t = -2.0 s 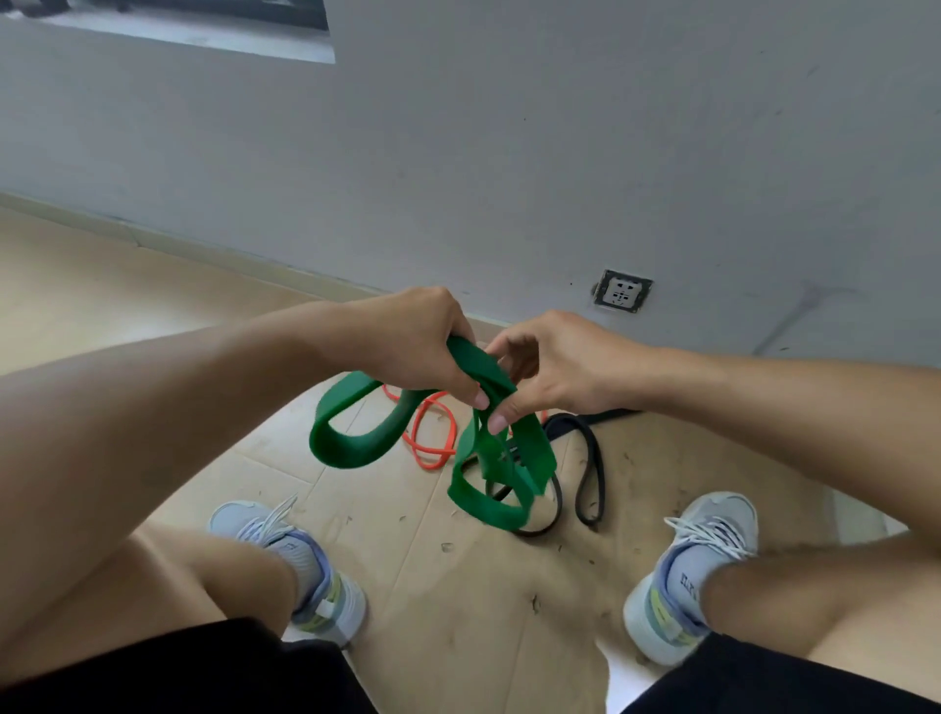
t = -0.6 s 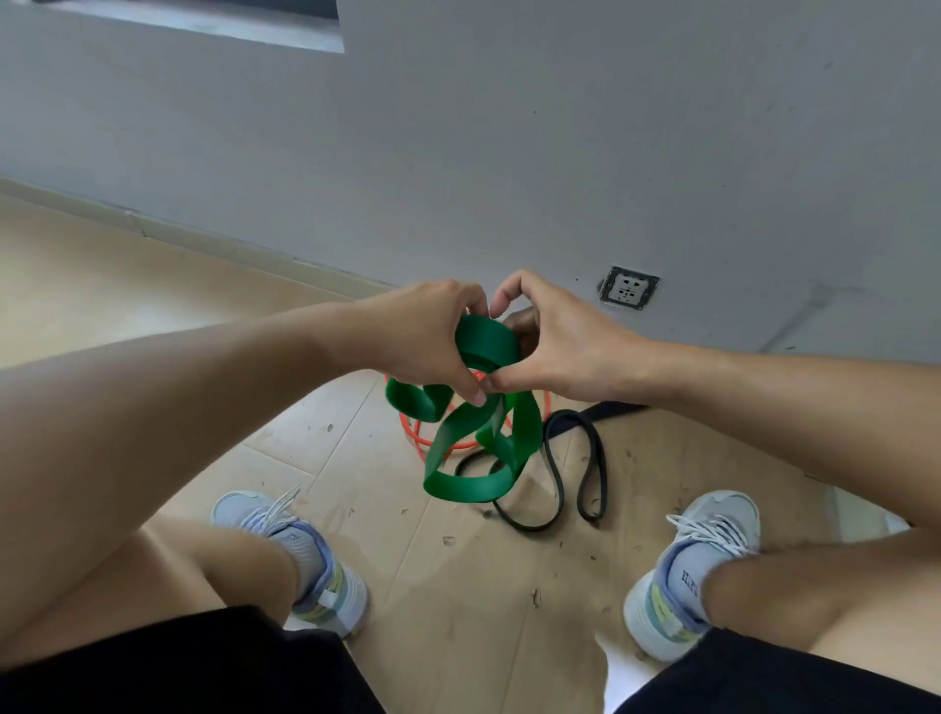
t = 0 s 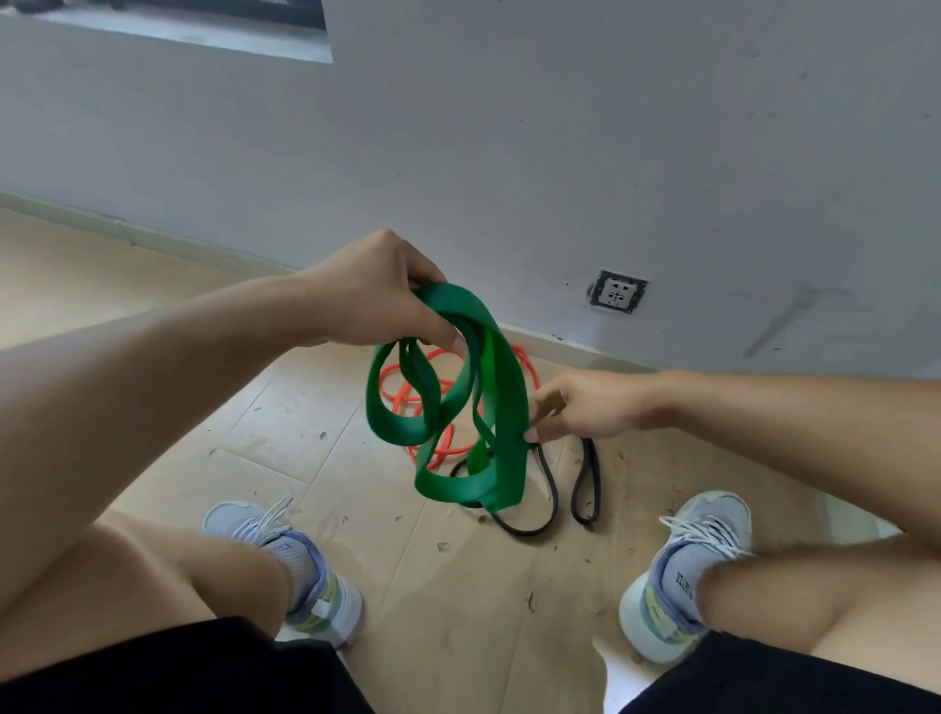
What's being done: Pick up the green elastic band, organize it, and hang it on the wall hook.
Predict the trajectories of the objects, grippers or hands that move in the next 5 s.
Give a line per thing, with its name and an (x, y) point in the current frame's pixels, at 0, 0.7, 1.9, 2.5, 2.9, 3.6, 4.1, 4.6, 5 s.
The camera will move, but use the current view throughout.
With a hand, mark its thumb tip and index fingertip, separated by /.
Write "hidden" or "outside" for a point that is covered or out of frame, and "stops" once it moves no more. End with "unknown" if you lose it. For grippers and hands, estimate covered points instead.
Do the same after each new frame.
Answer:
green elastic band: (468, 375) (430, 359) (434, 377) (469, 364) (464, 366) (484, 378) stops
left hand: (466, 347)/(456, 326) (379, 341)/(378, 322) (427, 374)/(421, 343) (467, 335)/(449, 309) (480, 325)/(457, 303) (469, 363)/(458, 332) (470, 344)/(465, 324) (475, 346)/(472, 325) (463, 325)/(463, 307)
right hand: (529, 440)/(516, 437) (599, 424)/(588, 397) (558, 444)/(538, 363) (485, 379)/(464, 350) (496, 368)/(476, 351) (488, 370)/(487, 351) (487, 346)/(483, 301) (478, 348)/(491, 311) (489, 360)/(510, 316)

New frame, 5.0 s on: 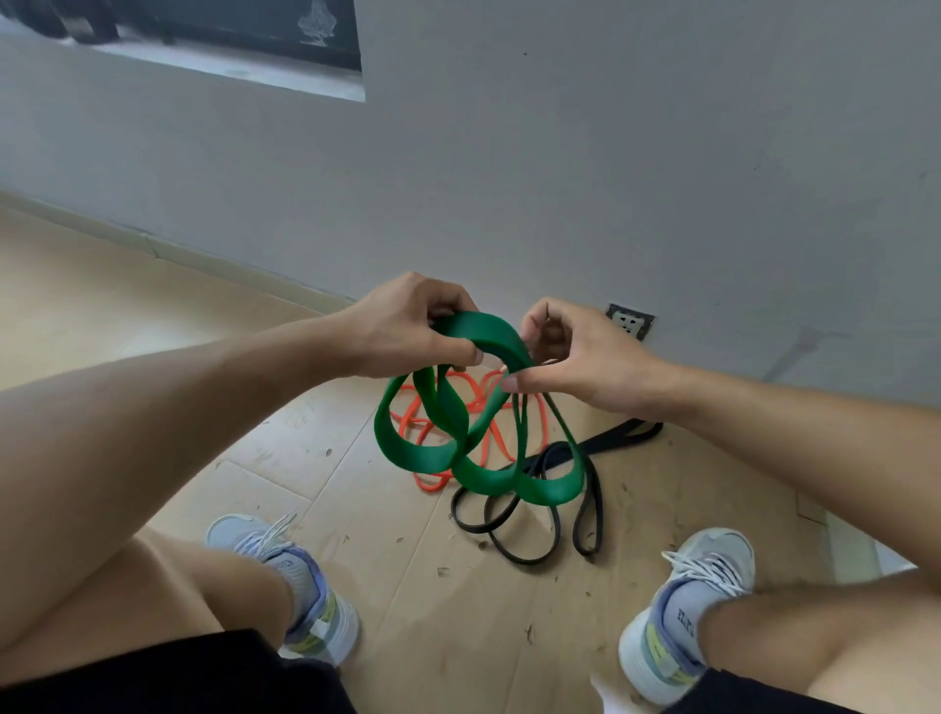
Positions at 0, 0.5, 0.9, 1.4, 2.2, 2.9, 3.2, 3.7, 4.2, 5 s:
green elastic band: (493, 400) (539, 374) (577, 321) (645, 253) outside outside outside outside outside outside
left hand: (479, 353)/(480, 336) (502, 314)/(488, 279) (552, 252)/(536, 229) (646, 124)/(634, 117) outside unknown
right hand: (504, 388)/(524, 347) (530, 342)/(544, 302) (562, 262)/(597, 229) (674, 132)/(691, 107) outside unknown

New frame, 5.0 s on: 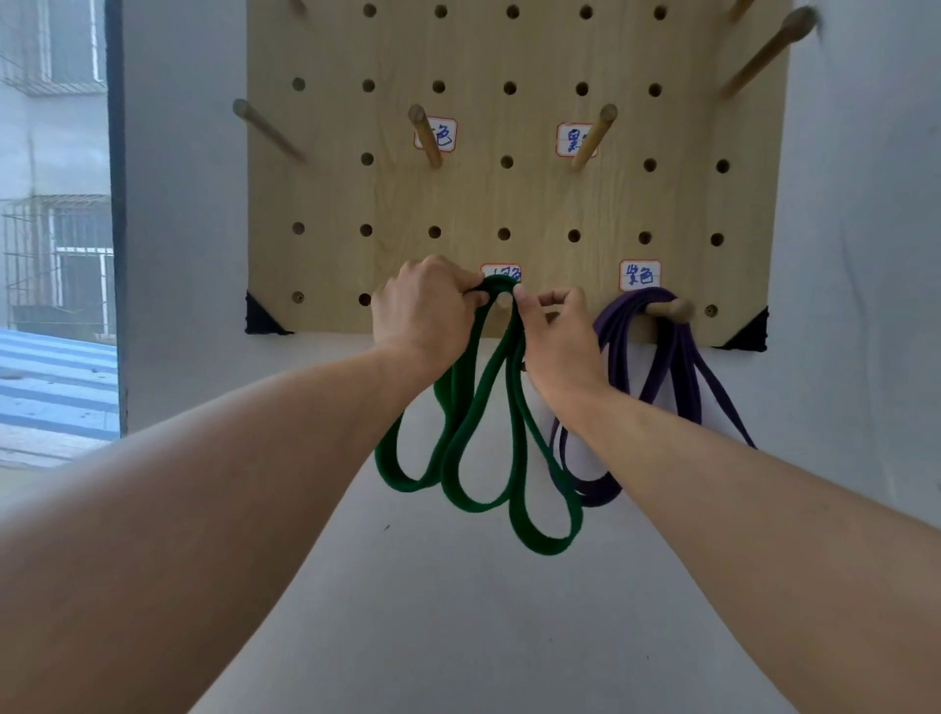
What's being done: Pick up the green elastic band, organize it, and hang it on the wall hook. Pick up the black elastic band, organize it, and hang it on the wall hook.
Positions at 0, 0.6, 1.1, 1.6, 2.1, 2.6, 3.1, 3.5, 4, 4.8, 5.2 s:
green elastic band: (482, 405) (490, 395) (471, 393) (498, 393) (497, 394) (501, 396) (488, 394) (495, 394) (482, 389) hidden hidden
left hand: (480, 282)/(486, 277) (473, 283)/(474, 292) (467, 282)/(471, 295) (466, 297)/(471, 304) (468, 299)/(474, 306) (465, 306)/(484, 297) (464, 302)/(480, 301) (464, 297)/(477, 302) (449, 691)/(427, 573) outside outside
right hand: (522, 280)/(533, 298) (521, 311)/(522, 330) (480, 388)/(494, 357) (511, 343)/(540, 313) (516, 306)/(510, 284) (523, 314)/(508, 281) (522, 313)/(510, 289) (516, 318)/(512, 292) (527, 607)/(506, 550) outside outside

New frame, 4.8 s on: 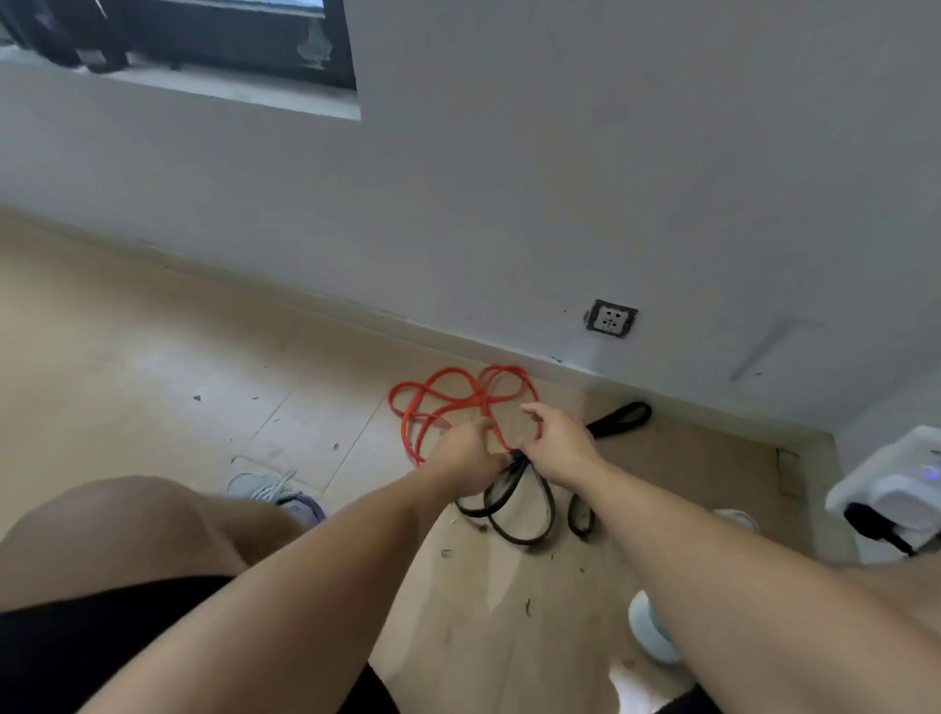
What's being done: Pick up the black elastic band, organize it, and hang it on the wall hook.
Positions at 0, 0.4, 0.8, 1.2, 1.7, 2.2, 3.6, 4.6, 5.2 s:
black elastic band: (541, 478) (541, 478) (540, 461) (536, 456) (490, 447) (499, 320) (501, 417) (512, 355) (482, 412)
left hand: (508, 456)/(488, 420) (488, 515)/(472, 497) (485, 549)/(472, 532) (470, 481)/(472, 492) (465, 404)/(483, 391) (499, 326)/(507, 286) (538, 319)/(521, 270) (434, 303)/(418, 277) (531, 359)/(496, 410)
right hand: (520, 441)/(517, 408) (507, 491)/(503, 465) (508, 536)/(505, 523) (469, 512)/(460, 502) (496, 414)/(510, 386) (514, 320)/(528, 308) (464, 389)/(472, 358) (522, 380)/(523, 355) (497, 406)/(519, 364)

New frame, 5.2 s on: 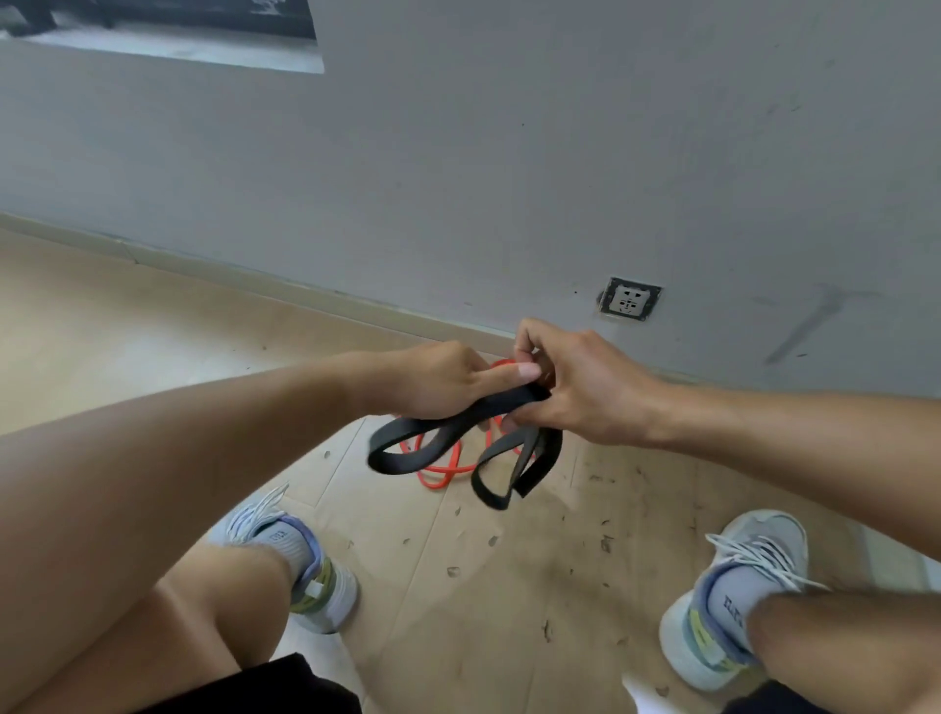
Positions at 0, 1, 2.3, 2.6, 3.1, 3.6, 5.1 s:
black elastic band: (485, 424) (508, 439) (489, 423) (479, 413) (419, 393) (444, 399) (485, 480)
left hand: (544, 363)/(502, 426) (525, 431)/(508, 380) (491, 409)/(482, 401) (468, 384)/(457, 384) (397, 394)/(386, 392) (421, 395)/(411, 394) (521, 379)/(506, 374)
right hand: (503, 422)/(529, 370) (500, 439)/(508, 412) (554, 416)/(518, 415) (558, 430)/(555, 438) (594, 412)/(576, 402) (602, 379)/(597, 355) (539, 372)/(521, 313)

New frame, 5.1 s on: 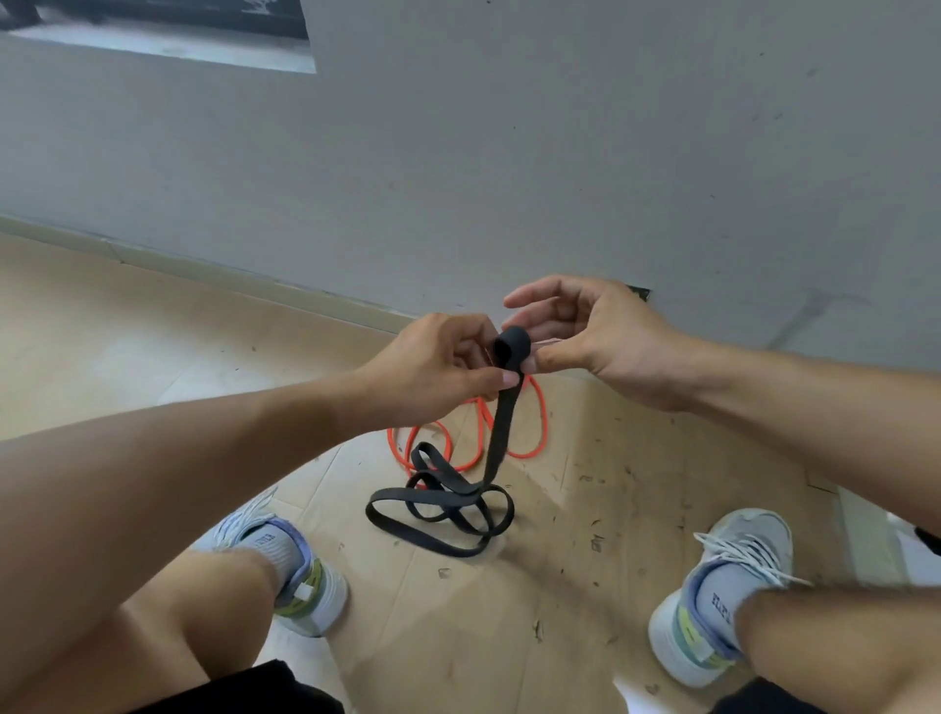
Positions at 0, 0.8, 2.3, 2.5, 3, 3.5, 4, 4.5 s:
black elastic band: (478, 478) (521, 411) (533, 386) (520, 416) (527, 407) (475, 381) (484, 394) (522, 360)
left hand: (514, 378)/(498, 374) (443, 259)/(447, 258) (302, 319)/(297, 327) (424, 358)/(395, 305) (544, 346)/(527, 339) (471, 325)/(448, 315) (526, 303)/(520, 311) (516, 227)/(503, 242)
right hand: (531, 371)/(513, 313) (511, 389)/(472, 366) (527, 371)/(524, 328) (509, 360)/(515, 317) (524, 389)/(518, 341) (541, 366)/(528, 331) (517, 357)/(524, 321) (516, 370)/(510, 337)

